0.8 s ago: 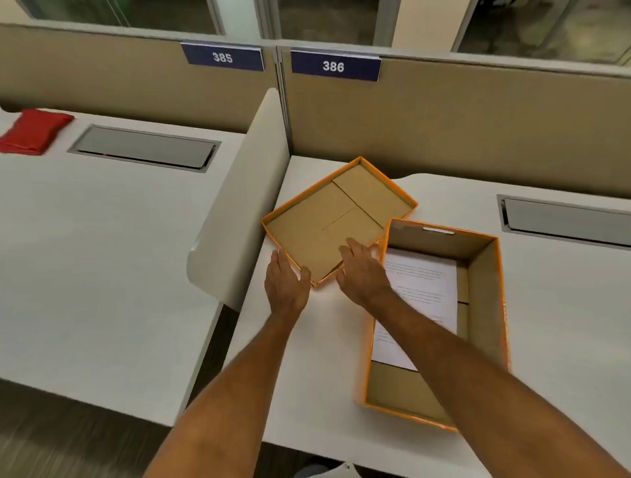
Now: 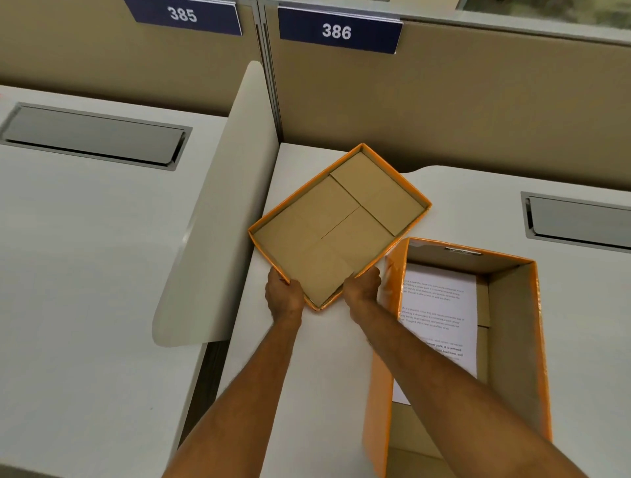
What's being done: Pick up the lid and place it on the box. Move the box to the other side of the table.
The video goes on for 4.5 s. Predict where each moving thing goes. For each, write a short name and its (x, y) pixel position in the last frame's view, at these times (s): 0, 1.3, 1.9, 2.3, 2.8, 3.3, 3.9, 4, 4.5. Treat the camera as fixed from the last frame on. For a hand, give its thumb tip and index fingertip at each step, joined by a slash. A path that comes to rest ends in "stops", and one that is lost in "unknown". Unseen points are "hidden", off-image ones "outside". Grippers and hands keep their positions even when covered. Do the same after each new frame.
orange box lid: (339, 225) (547, 193) outside outside (554, 429) (498, 395) (484, 385) stops
left hand: (292, 282)/(284, 269) (428, 294)/(406, 263) outside outside/(611, 458) (469, 438)/(457, 411) (423, 398)/(410, 369) (410, 387)/(400, 365) (408, 384)/(401, 368) (409, 385)/(396, 367)
right hand: (348, 278)/(359, 271) (513, 303)/(533, 265) outside outside outside/(625, 429) (585, 437)/(571, 410) (569, 421)/(558, 396) (567, 418)/(556, 394) (565, 419)/(551, 396)

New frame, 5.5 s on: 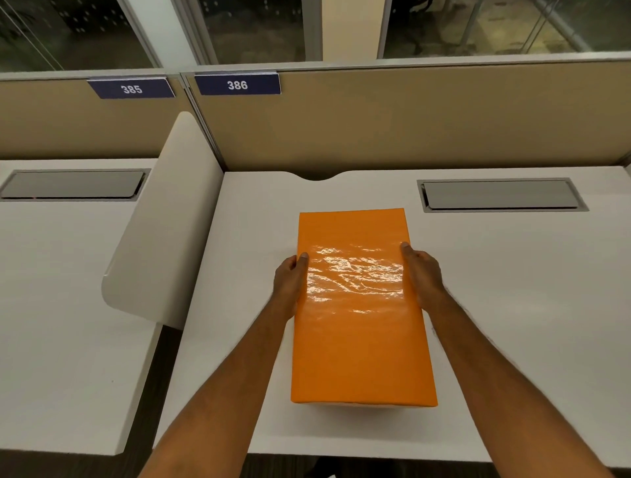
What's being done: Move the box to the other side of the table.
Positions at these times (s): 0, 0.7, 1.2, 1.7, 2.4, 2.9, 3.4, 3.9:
orange box lid: (358, 301) (358, 303) (358, 304) (374, 307) (567, 248) outside outside outside
orange cardboard box: (358, 328) (358, 328) (358, 328) (371, 332) (532, 277) (626, 237) (618, 224) (614, 228)
left hand: (306, 255)/(310, 260) (307, 255)/(313, 260) (311, 291)/(308, 287) (324, 316)/(320, 307) (524, 254)/(504, 248) (626, 213)/(608, 209) (620, 199)/(603, 198) (614, 199)/(589, 199)
right hand: (408, 243)/(402, 255) (404, 248)/(409, 250) (407, 284)/(412, 281) (433, 326)/(429, 328) outside outside outside outside

